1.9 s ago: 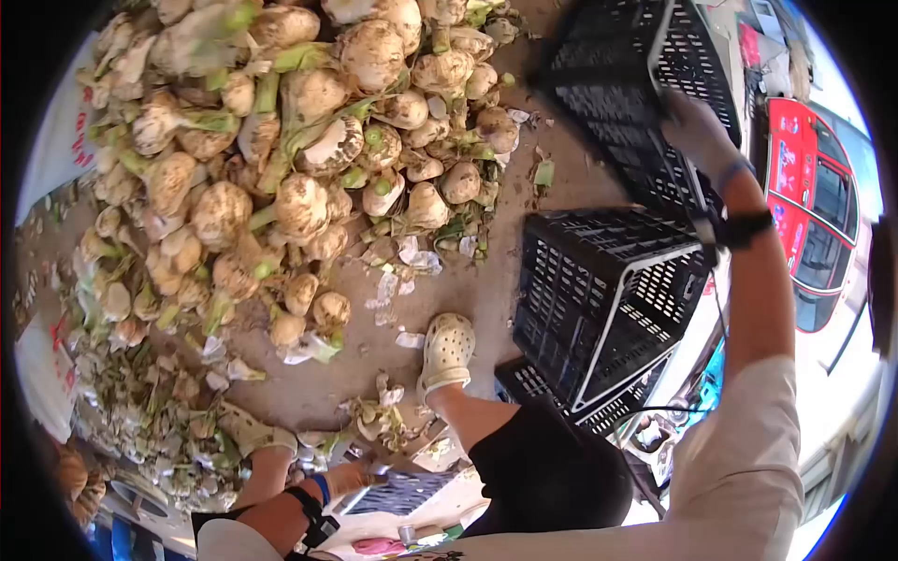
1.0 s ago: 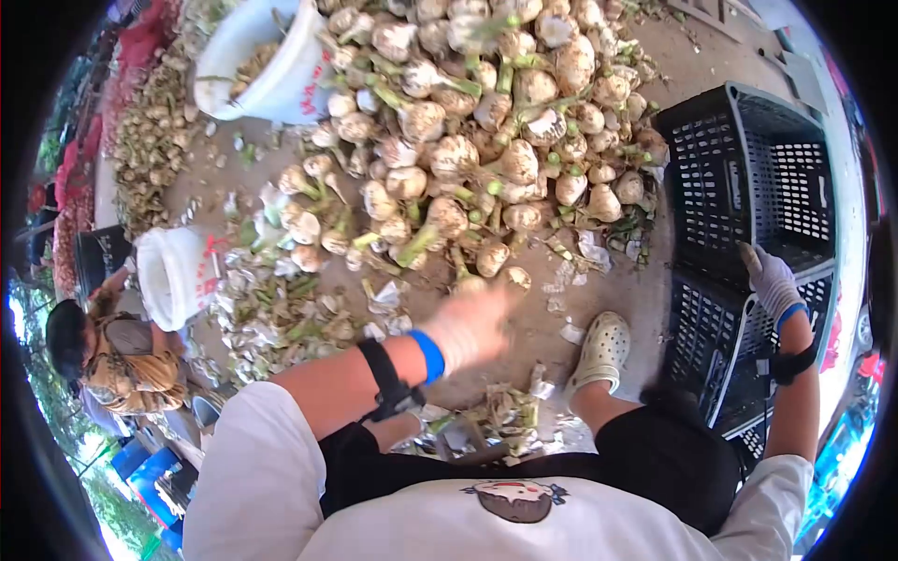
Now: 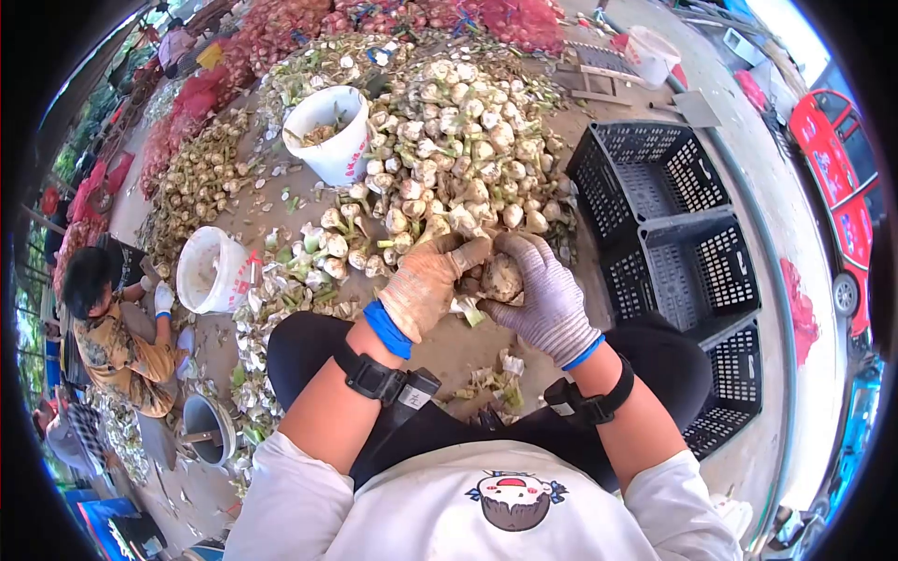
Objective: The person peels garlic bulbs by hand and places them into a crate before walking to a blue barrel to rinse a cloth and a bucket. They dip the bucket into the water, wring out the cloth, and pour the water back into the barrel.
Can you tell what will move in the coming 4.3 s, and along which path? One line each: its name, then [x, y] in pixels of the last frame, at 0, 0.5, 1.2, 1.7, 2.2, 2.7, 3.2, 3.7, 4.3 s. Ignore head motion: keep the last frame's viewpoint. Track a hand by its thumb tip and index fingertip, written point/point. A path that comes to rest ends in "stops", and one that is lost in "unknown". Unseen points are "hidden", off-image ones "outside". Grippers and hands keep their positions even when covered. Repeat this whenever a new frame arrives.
garlic bulb with green stem: [501, 278] [551, 283] [602, 300] [605, 299] [684, 238] [689, 230] [689, 230] hidden hidden
garlic bulb with green stem: hidden hidden hidden hidden hidden [560, 269] [545, 278] [534, 266] [565, 297]
left hand: [481, 240]/[487, 236] [514, 290]/[515, 275] [518, 275]/[526, 251] [558, 314]/[570, 322] [482, 281]/[494, 266] [541, 266]/[547, 251] [549, 278]/[549, 258] [519, 274]/[522, 265] [522, 254]/[528, 241]
right hand: [487, 304]/[504, 241] [535, 299]/[549, 257] [611, 273]/[565, 286] [613, 274]/[590, 272] [672, 262]/[659, 242] [566, 273]/[561, 254] [539, 289]/[551, 261] [533, 273]/[543, 253] [594, 262]/[560, 268]

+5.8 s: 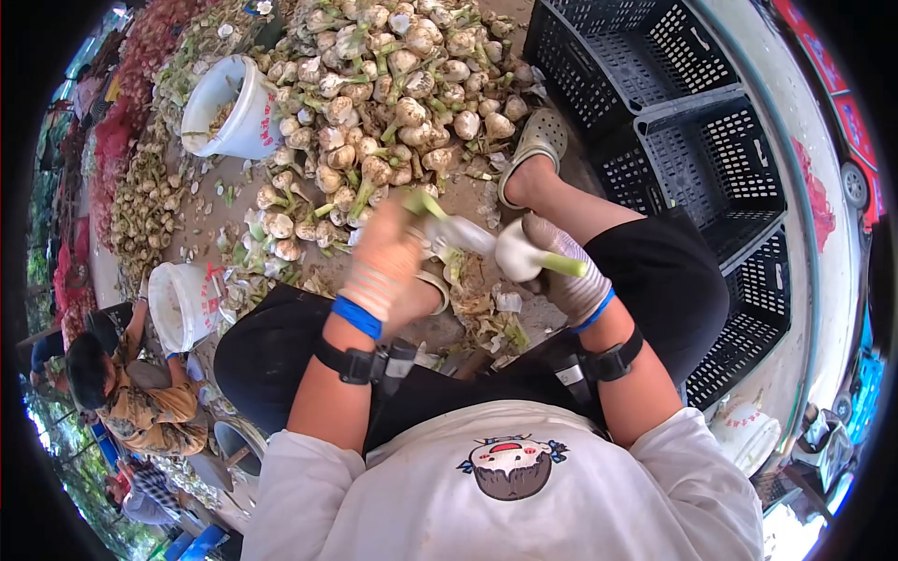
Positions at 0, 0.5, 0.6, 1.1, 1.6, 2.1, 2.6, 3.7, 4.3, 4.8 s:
garlic bulb with green stem: [522, 254] [511, 269] [508, 269] [503, 281] [711, 203] stops
garlic bulb with green stem: hidden hidden hidden hidden [455, 224] [494, 242] [499, 227] [494, 257] [604, 193] [684, 102]
left hand: [434, 230]/[432, 199] [484, 263]/[493, 221] [480, 262]/[489, 227] [394, 231]/[398, 205] [453, 234]/[452, 215] [489, 244]/[482, 227] [470, 257]/[468, 231] [462, 271]/[478, 237] [404, 232]/[395, 195] [434, 219]/[437, 197]
right hand: [532, 219]/[508, 244] [510, 222]/[496, 242] [503, 225]/[491, 240] [484, 285]/[495, 219] [496, 228]/[512, 218] [487, 268]/[506, 215] [505, 231]/[487, 221] [480, 259]/[486, 244] [602, 195]/[578, 176] [492, 239]/[503, 178]

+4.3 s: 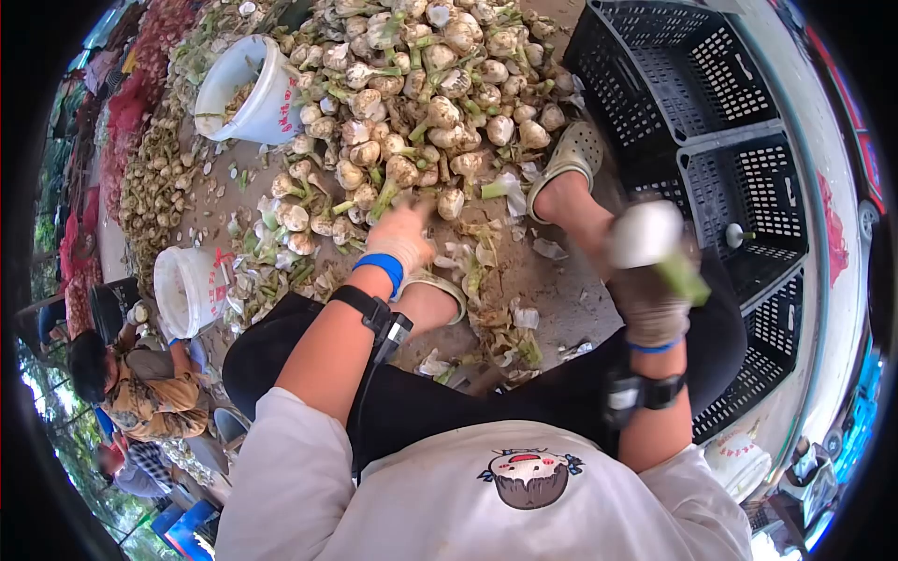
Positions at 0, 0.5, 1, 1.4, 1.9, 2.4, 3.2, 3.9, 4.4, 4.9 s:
garlic bulb with green stem: [648, 238] [740, 154] hidden hidden hidden hidden hidden hidden hidden hidden
garlic bulb with green stem: hidden [483, 222] [530, 279] [535, 269] [514, 267] [117, 32] hidden hidden hidden hidden
garlic bulb with green stem: hidden hidden hidden hidden hidden hidden [387, 194] [511, 307] [535, 277] [526, 280]
left hand: [429, 244]/[422, 203] [463, 236]/[467, 211] [511, 284]/[516, 252] [501, 305]/[510, 269] [500, 272]/[505, 248] [401, 239]/[400, 223] [384, 193]/[393, 177] [452, 317]/[484, 284] [498, 287]/[485, 273] [502, 288]/[496, 262]
right hand: [647, 241]/[623, 214] [526, 269]/[544, 205] [517, 311]/[533, 245] [572, 262]/[527, 270] [546, 256]/[514, 271] [242, 8]/[232, 27] [433, 247]/[458, 205] [503, 337]/[514, 255] [516, 306]/[535, 240] [546, 256]/[515, 256]

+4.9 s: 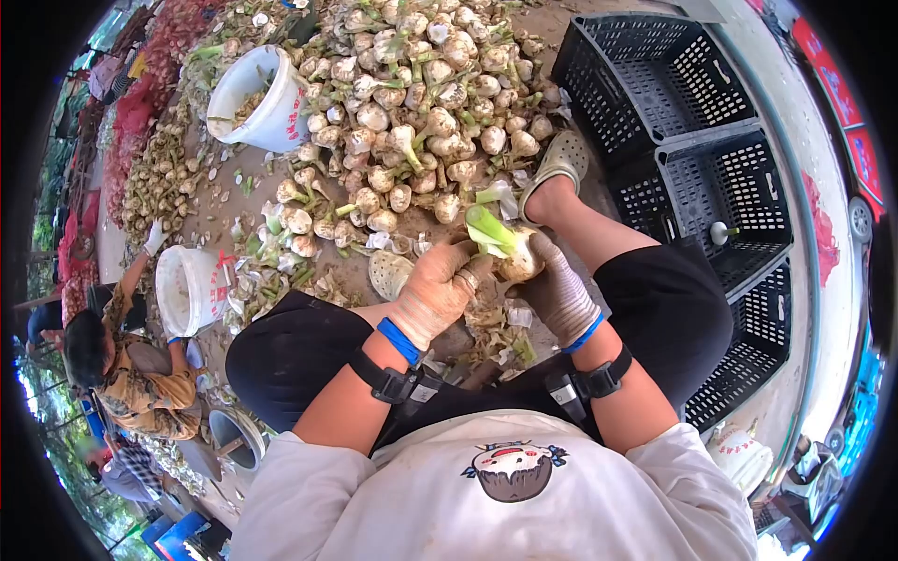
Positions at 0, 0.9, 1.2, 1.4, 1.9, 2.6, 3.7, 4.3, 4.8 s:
garlic bulb with green stem: [516, 255] [508, 242] [530, 258] [537, 252] [518, 264] [514, 261] [710, 175] stops
garlic bulb with green stem: hidden hidden hidden hidden hidden hidden [455, 194] [510, 247] [514, 280]
left hand: [496, 259]/[490, 239] [476, 248]/[478, 228] [462, 259]/[465, 223] [442, 220]/[431, 187] [485, 242]/[482, 208] [463, 238]/[476, 226] [436, 190]/[445, 193] [488, 252]/[489, 232] [482, 282]/[493, 262]
right hand: [534, 236]/[507, 241] [547, 232]/[508, 237] [564, 227]/[520, 237] [577, 223]/[535, 237] [548, 231]/[522, 230] [541, 234]/[517, 234] [485, 251]/[497, 203] [491, 279]/[509, 220] [526, 241]/[517, 231]

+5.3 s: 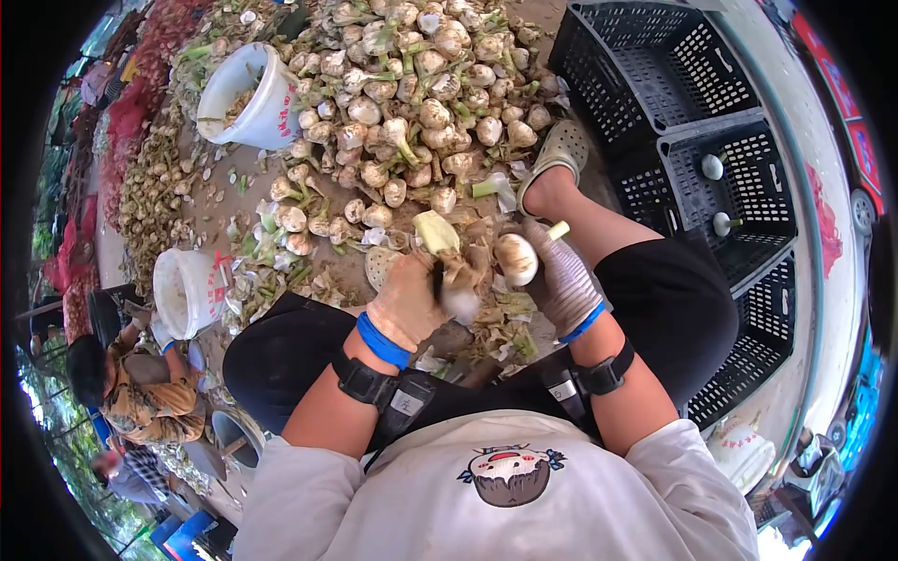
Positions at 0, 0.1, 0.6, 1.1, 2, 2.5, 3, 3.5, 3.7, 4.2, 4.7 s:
garlic bulb with green stem: [516, 258] [527, 249] [500, 266] [510, 237] [504, 271] [706, 206] [735, 215] stops
garlic bulb with green stem: hidden hidden hidden hidden hidden hidden hidden hidden [449, 163] [502, 247] [508, 229]
left hand: [453, 259]/[470, 240] [449, 257]/[473, 245] [521, 267]/[511, 254] [487, 270]/[491, 244] [470, 239]/[477, 207] [410, 197]/[416, 178] [424, 155]/[424, 136] [398, 149]/[406, 127] [451, 156]/[453, 142] [500, 247]/[497, 219] [491, 256]/[494, 231]
right hand: [528, 222]/[510, 227] [540, 213]/[524, 217] [528, 230]/[506, 214] [554, 219]/[503, 235] [510, 245]/[493, 247] [690, 183]/[657, 158] [511, 217]/[515, 202] [507, 229]/[508, 220] [499, 223]/[516, 193] [493, 266]/[506, 209] [529, 225]/[509, 221]

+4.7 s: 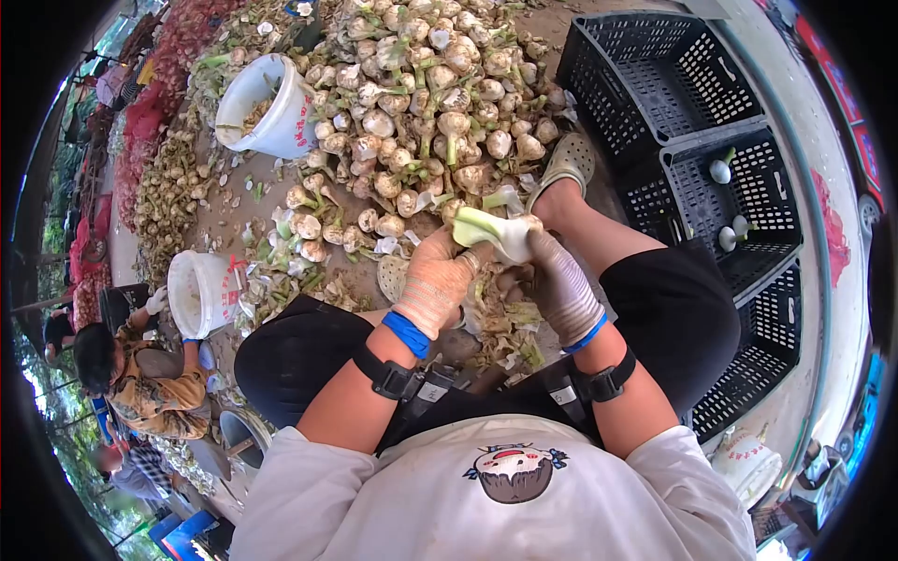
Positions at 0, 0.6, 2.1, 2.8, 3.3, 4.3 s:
garlic bulb with green stem: [515, 238] [519, 274] [702, 187] stops
garlic bulb with green stem: hidden hidden [524, 206] [506, 246] [523, 268] [515, 268]
left hand: [496, 262]/[498, 238] [437, 226]/[437, 188] [490, 179]/[499, 180] [474, 258]/[483, 236] [426, 213]/[428, 185] [490, 277]/[490, 237]
right hand: [531, 232]/[513, 229] [534, 233]/[506, 263] [522, 231]/[544, 183] [520, 246]/[513, 229] [540, 232]/[511, 259] [514, 246]/[503, 244]

